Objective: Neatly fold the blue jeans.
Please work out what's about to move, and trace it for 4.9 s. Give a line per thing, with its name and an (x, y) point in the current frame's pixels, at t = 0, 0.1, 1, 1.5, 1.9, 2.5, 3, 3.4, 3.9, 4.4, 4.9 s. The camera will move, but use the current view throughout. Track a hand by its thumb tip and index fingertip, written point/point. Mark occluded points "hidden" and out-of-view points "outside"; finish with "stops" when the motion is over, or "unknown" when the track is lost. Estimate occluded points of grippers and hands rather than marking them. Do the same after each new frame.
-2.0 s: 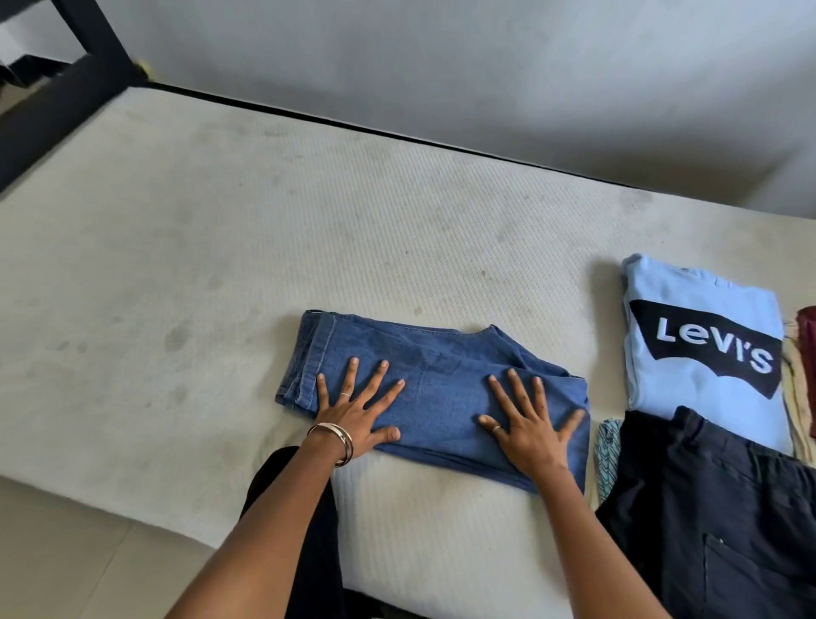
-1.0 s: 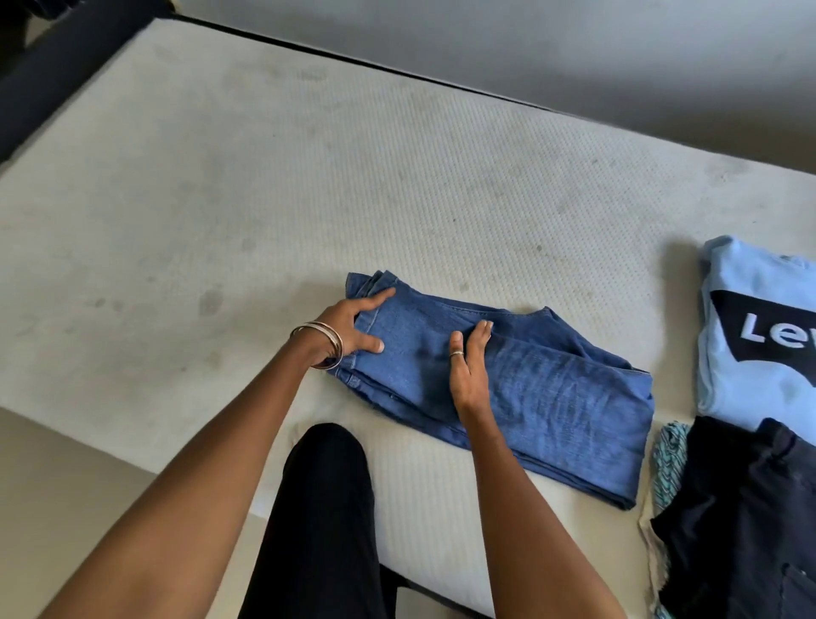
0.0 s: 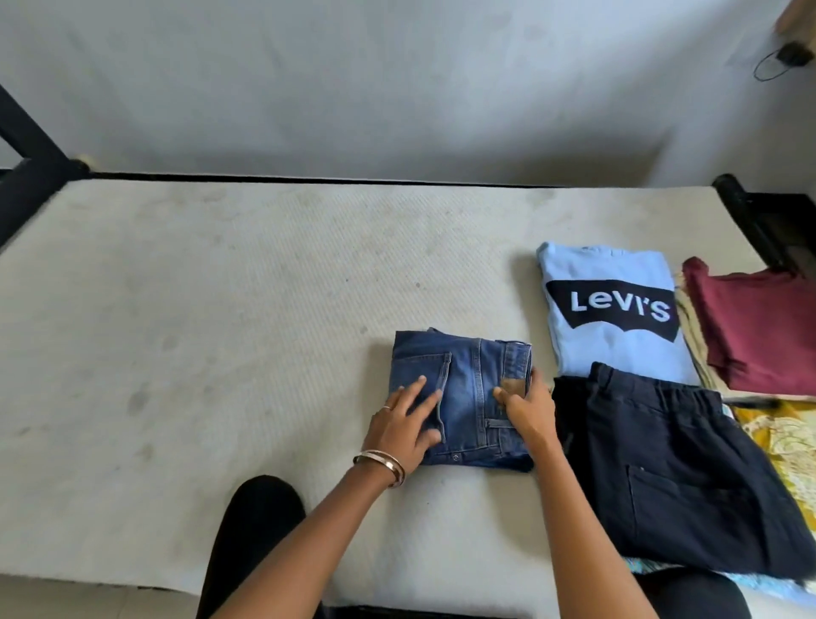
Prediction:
blue jeans: (462, 398) (460, 398) (443, 389) (447, 441) (449, 447) (510, 408) (697, 469) (709, 474) (672, 463) (688, 448) (688, 448)
left hand: (436, 435)/(437, 391) (438, 459)/(440, 405) (389, 363)/(361, 315) (412, 415)/(379, 409) (395, 416)/(389, 442) (462, 377)/(447, 398) (648, 466)/(603, 423) (673, 459)/(685, 396) (648, 466)/(620, 385) (624, 465)/(621, 399) (570, 508)/(583, 440)
right hand: (498, 394)/(517, 382) (501, 399)/(533, 387) (457, 361)/(458, 337) (479, 402)/(520, 388) (498, 424)/(504, 458) (584, 363)/(557, 388) (775, 438)/(753, 460) (724, 409)/(755, 383) (637, 442)/(664, 391) (651, 441)/(678, 399) (689, 559)/(710, 517)

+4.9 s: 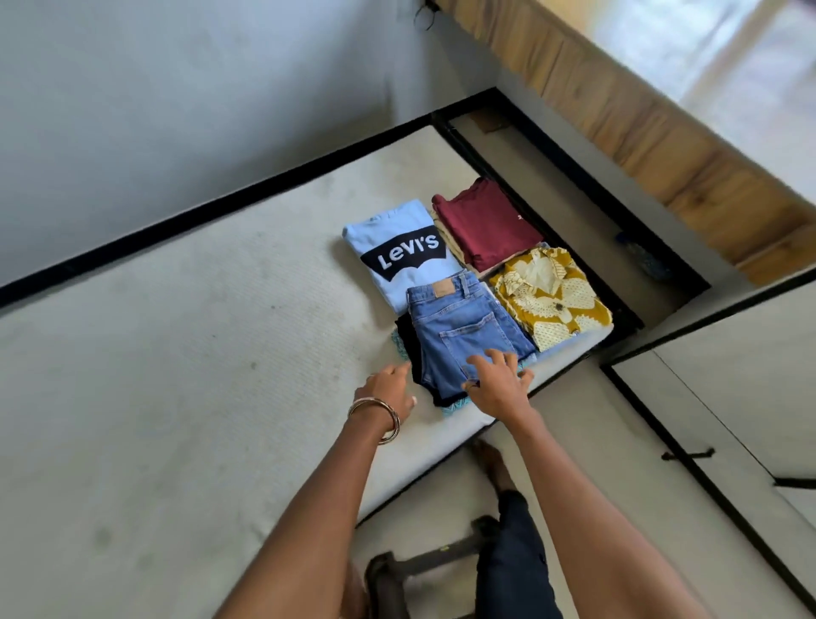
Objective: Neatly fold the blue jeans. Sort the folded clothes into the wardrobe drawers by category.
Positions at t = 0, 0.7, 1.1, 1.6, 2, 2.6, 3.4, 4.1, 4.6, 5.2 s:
left hand: (412, 396)/(407, 360) (636, 301)/(635, 286) outside outside outside outside outside outside outside outside
right hand: (465, 383)/(469, 359) (703, 308)/(696, 295) outside outside outside outside outside outside outside outside

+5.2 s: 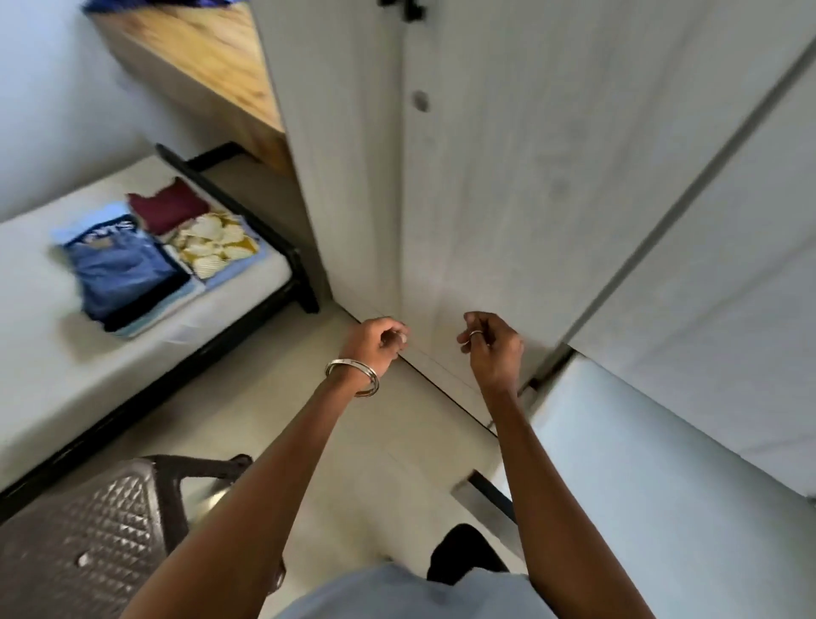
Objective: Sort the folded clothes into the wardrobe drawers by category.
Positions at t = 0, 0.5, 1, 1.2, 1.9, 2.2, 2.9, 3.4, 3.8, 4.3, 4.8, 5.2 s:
blue jeans: (121, 272) (121, 272) (121, 272) (121, 272) (136, 284) (132, 279) (108, 248) (232, 221) (362, 257) (513, 377) (748, 552) (686, 517)
left hand: (397, 341)/(406, 340) (176, 300)/(186, 297) (71, 269)/(86, 278) (64, 263)/(76, 274) (95, 270)/(97, 298) (91, 265)/(108, 291) (66, 235)/(92, 259) (198, 186)/(206, 205) (352, 198)/(355, 236) (544, 299)/(522, 331) (738, 442)/(687, 483) (672, 449)/(646, 470)
right hand: (476, 331)/(463, 322) (263, 244)/(256, 248) (158, 225)/(164, 234) (134, 229)/(154, 249) (138, 255)/(169, 262) (138, 249)/(160, 266) (122, 214)/(136, 227) (262, 193)/(270, 214) (405, 257)/(401, 277) (600, 424)/(574, 438) outside (760, 535)/(737, 541)

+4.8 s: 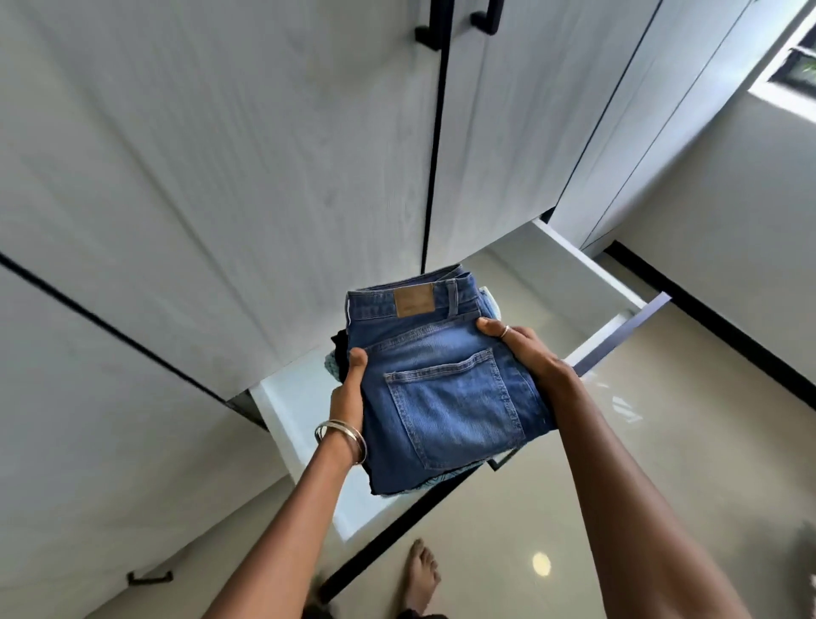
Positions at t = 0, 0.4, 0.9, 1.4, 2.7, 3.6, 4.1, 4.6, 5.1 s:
blue jeans: (440, 380) (416, 371) (405, 365) (407, 357) hidden hidden hidden hidden hidden
grey wardrobe drawer with black handle: (535, 313) (535, 313) (535, 313) (471, 373) (412, 318) (420, 315) stops
grey wardrobe drawer with black handle: hidden hidden hidden hidden (405, 333) (413, 353) (445, 377) (457, 395) (454, 399)
left hand: (363, 343)/(389, 376) (366, 354)/(378, 373) (355, 346)/(350, 384) (473, 472)/(450, 402) (345, 368)/(351, 346) (409, 387)/(407, 364) (455, 465)/(466, 451) (440, 507)/(438, 489) (423, 514)/(423, 504)
right hand: (477, 324)/(474, 344) (437, 328)/(439, 338) (430, 310)/(446, 333) (510, 376)/(561, 380) (412, 317)/(407, 301) (414, 373)/(416, 366) (472, 431)/(466, 430) (480, 455)/(510, 455) (485, 466)/(499, 457)

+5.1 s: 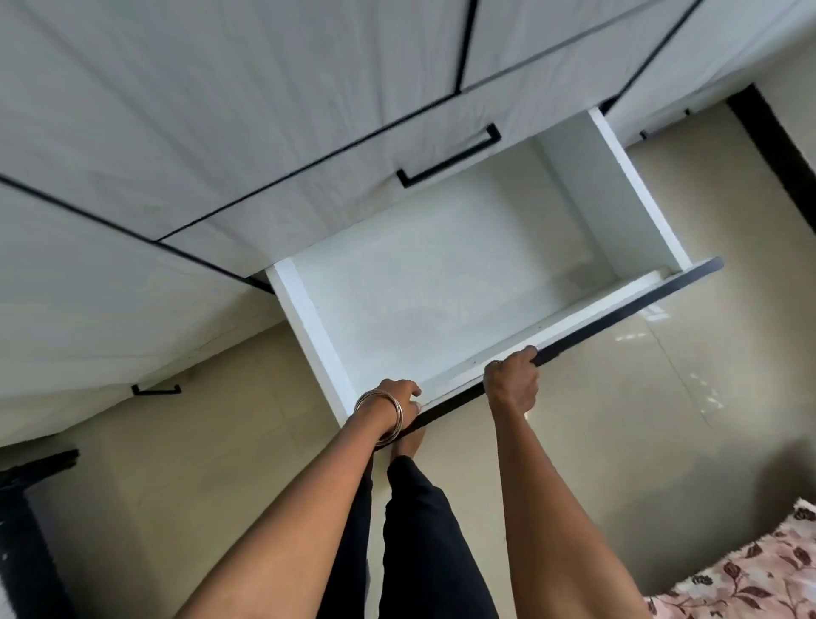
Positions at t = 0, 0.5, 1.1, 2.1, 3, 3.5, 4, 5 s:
stack of folded maroon and beige shirts: hidden hidden outside outside outside outside outside (81, 539)
left hand: (410, 401)/(413, 388) (53, 422)/(70, 397) outside outside outside outside outside outside/(79, 452)
right hand: (494, 362)/(513, 353) (125, 332)/(113, 336) outside outside outside outside outside (117, 560)/(144, 545)

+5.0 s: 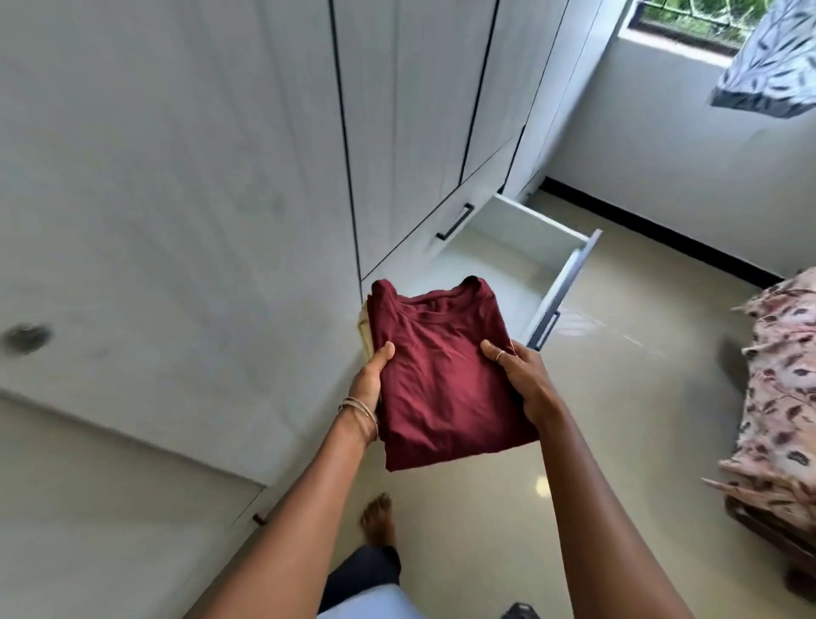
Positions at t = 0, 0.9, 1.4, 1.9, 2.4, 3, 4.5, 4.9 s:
stack of folded maroon and beige shirts: (444, 374) (501, 271) (483, 264) (483, 267) (488, 263) (488, 263) hidden hidden
left hand: (404, 340)/(409, 351) (490, 271)/(476, 284) (477, 268)/(471, 277) (477, 283)/(472, 296) (483, 289)/(476, 293) (350, 397)/(354, 386) outside outside
right hand: (482, 341)/(483, 344) (513, 259)/(508, 254) (494, 252)/(501, 250) (508, 261)/(527, 276) (501, 255)/(504, 259) (371, 319)/(371, 341) outside outside

